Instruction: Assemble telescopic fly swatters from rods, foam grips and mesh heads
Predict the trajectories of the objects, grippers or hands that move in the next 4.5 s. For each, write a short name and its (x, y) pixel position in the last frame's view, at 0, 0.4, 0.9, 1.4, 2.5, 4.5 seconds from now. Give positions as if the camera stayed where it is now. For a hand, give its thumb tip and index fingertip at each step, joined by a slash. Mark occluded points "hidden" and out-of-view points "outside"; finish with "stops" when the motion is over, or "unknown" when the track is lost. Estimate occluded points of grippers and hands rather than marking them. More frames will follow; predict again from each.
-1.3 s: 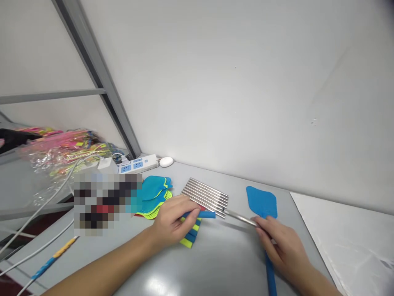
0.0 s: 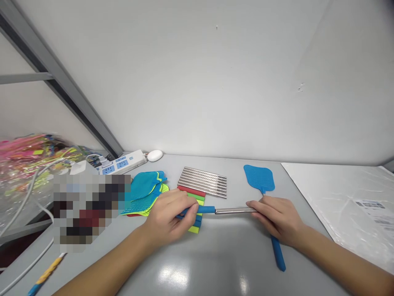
blue foam grip: (198, 210) (218, 223) (226, 235) (229, 231) (226, 222) (233, 209)
telescopic metal rod: (241, 210) (241, 220) (243, 233) hidden (241, 221) (253, 188)
blue mesh swatter head: (144, 183) (144, 183) (144, 183) (144, 183) (144, 183) (280, 188)
left hand: (194, 208)/(198, 212) (208, 225)/(215, 224) (222, 242)/(234, 229) (229, 244)/(230, 228) (228, 232)/(220, 222) (245, 213)/(247, 205)
right hand: (257, 212)/(249, 206) (252, 222)/(244, 215) (249, 238)/(240, 230) (247, 236)/(239, 226) (249, 224)/(242, 222) (307, 185)/(262, 176)

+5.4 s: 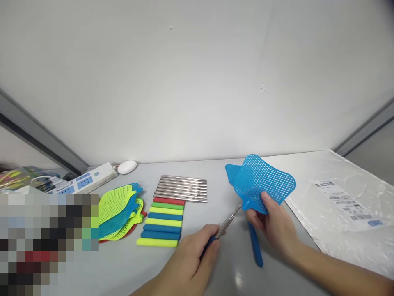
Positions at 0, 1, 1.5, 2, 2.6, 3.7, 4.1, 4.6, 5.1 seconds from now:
telescopic metal rod: (227, 222) (228, 224) (225, 224) (227, 237) (240, 226) (262, 202) (266, 206) (265, 183) (272, 197)
blue mesh swatter head: (263, 183) (264, 182) (256, 181) (254, 195) (288, 180) (332, 151) (350, 156) (363, 127) outside
left hand: (221, 244)/(228, 240) (222, 243)/(230, 246) (224, 240)/(231, 243) (229, 243)/(233, 258) (227, 246)/(217, 269) (218, 237)/(226, 253) (222, 243)/(208, 267) (182, 230)/(173, 243) (117, 277)/(125, 271)
right hand: (260, 191)/(262, 222) (252, 198)/(260, 219) (243, 200)/(262, 231) (234, 224)/(241, 232) (254, 200)/(259, 209) (251, 196)/(265, 216) (259, 193)/(277, 214) (304, 149)/(322, 169) (355, 137)/(381, 161)

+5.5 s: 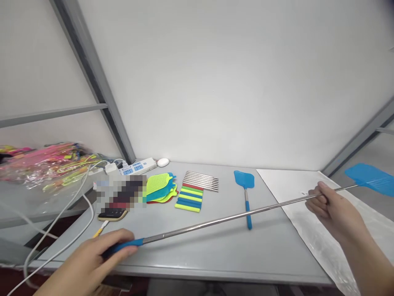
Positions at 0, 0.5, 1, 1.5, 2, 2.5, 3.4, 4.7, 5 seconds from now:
blue foam grip: (122, 247) (98, 236) (156, 242) (156, 283) outside (165, 281) (82, 295) (166, 255) (166, 256)
telescopic metal rod: (255, 211) (239, 236) (317, 238) (340, 291) outside outside (245, 285) (249, 263) (245, 266)
blue mesh swatter head: (372, 178) outside outside outside hidden hidden outside (380, 294) (369, 288)
left hand: (137, 247)/(135, 242) (122, 223)/(121, 233) (165, 229)/(181, 232) (154, 261)/(179, 275) (193, 283)/(222, 293) (156, 264)/(184, 273) (88, 275)/(117, 281) (160, 239)/(169, 251) (144, 233)/(147, 235)
right hand: (324, 182)/(325, 200) (296, 226)/(300, 245) (278, 212)/(282, 236) (302, 248)/(304, 279) (282, 268)/outside (327, 265)/outside (350, 262)/(312, 259) (330, 262)/(303, 230) (320, 260)/(299, 229)

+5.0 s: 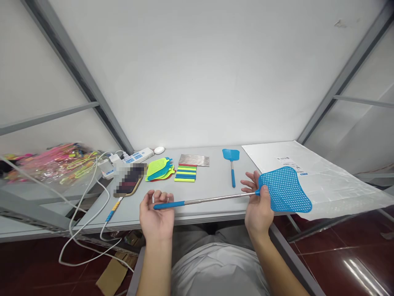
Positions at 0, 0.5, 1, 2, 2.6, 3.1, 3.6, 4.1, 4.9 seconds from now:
blue foam grip: (169, 205) (183, 205) (215, 210) (232, 209) (220, 181) (225, 170) (225, 170) (225, 166) (209, 164)
telescopic metal rod: (220, 198) (226, 200) (236, 203) (237, 192) (219, 162) (224, 163) (222, 161) stops
blue mesh swatter head: (284, 190) (283, 195) (285, 188) (248, 165) (220, 148) (222, 151) (218, 151) (219, 150) (217, 152)
assembled blue fly swatter: (232, 166) (232, 166) (232, 166) (232, 166) (232, 166) (230, 160) (231, 159) (232, 159) (222, 157)
left hand: (151, 193)/(153, 193) (171, 193)/(180, 192) (213, 205)/(216, 218) (231, 211)/(233, 222) (222, 167)/(221, 176) (225, 168)/(223, 165) (225, 169)/(225, 165) (225, 168)/(226, 165) (175, 185)/(179, 178)
right hand: (265, 186)/(256, 173) (261, 192)/(246, 177) (254, 191)/(240, 176) (234, 185)/(223, 177) (234, 184)/(231, 179) (230, 179)/(227, 176) (231, 178)/(228, 177) (230, 176)/(228, 177) (201, 159)/(202, 163)

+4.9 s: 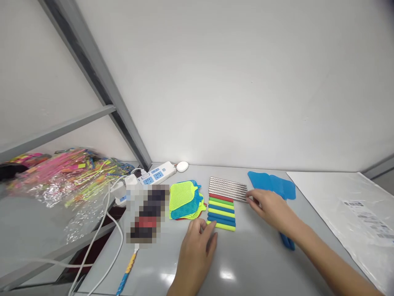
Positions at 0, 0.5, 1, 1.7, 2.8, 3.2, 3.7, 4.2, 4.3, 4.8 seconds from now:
neon yellow foam grip: (222, 226) (222, 237) (212, 225) (208, 218) (225, 234) (233, 237) (223, 242) (198, 255) (193, 258) (168, 271)
telescopic metal rod: (228, 181) (228, 181) (228, 180) (251, 216) (250, 230) (226, 230) (196, 231) (167, 231) (167, 233) (160, 233)
neon yellow mesh swatter head: (182, 195) (182, 195) (182, 195) (182, 195) (182, 195) (182, 195) (182, 195) (181, 196) (181, 196) (190, 214)
left hand: (213, 234)/(217, 222) (217, 241)/(219, 234) (208, 230)/(212, 231) (203, 215)/(205, 221) (197, 210)/(220, 207) (204, 202)/(237, 208) (204, 207)/(228, 218) (169, 249)/(177, 255) (166, 251)/(175, 257) (166, 242)/(170, 242)
right hand: (250, 197)/(247, 199) (229, 181)/(229, 182) (231, 179)/(232, 181) (266, 219)/(259, 217) (257, 232)/(253, 232) (253, 236)/(256, 240) (236, 240)/(228, 233) (183, 215)/(177, 196) (181, 211)/(177, 194) (191, 244)/(184, 224)

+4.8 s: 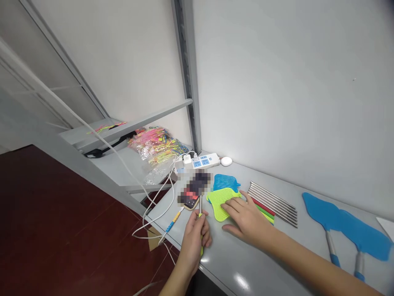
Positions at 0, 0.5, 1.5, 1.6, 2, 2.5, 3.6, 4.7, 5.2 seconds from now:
neon yellow foam grip: (201, 234) (199, 241) hidden hidden hidden hidden hidden hidden (318, 252)
telescopic metal rod: (201, 204) (194, 204) (350, 261) (347, 260) (350, 266) (347, 261) (347, 260) (343, 256) (364, 258)
neon yellow mesh swatter head: (223, 203) (225, 220) outside outside outside outside outside outside outside
left hand: (205, 212)/(207, 214) (201, 211)/(202, 216) (330, 264)/(339, 258) (327, 261)/(335, 256) (331, 266)/(338, 261) (329, 265)/(334, 256) (333, 265)/(337, 266) (340, 261)/(339, 274) (308, 218)/(318, 229)
right hand: (223, 226)/(221, 207) (243, 225)/(234, 222) outside outside outside outside outside (384, 250)/(352, 232) outside/(360, 242)

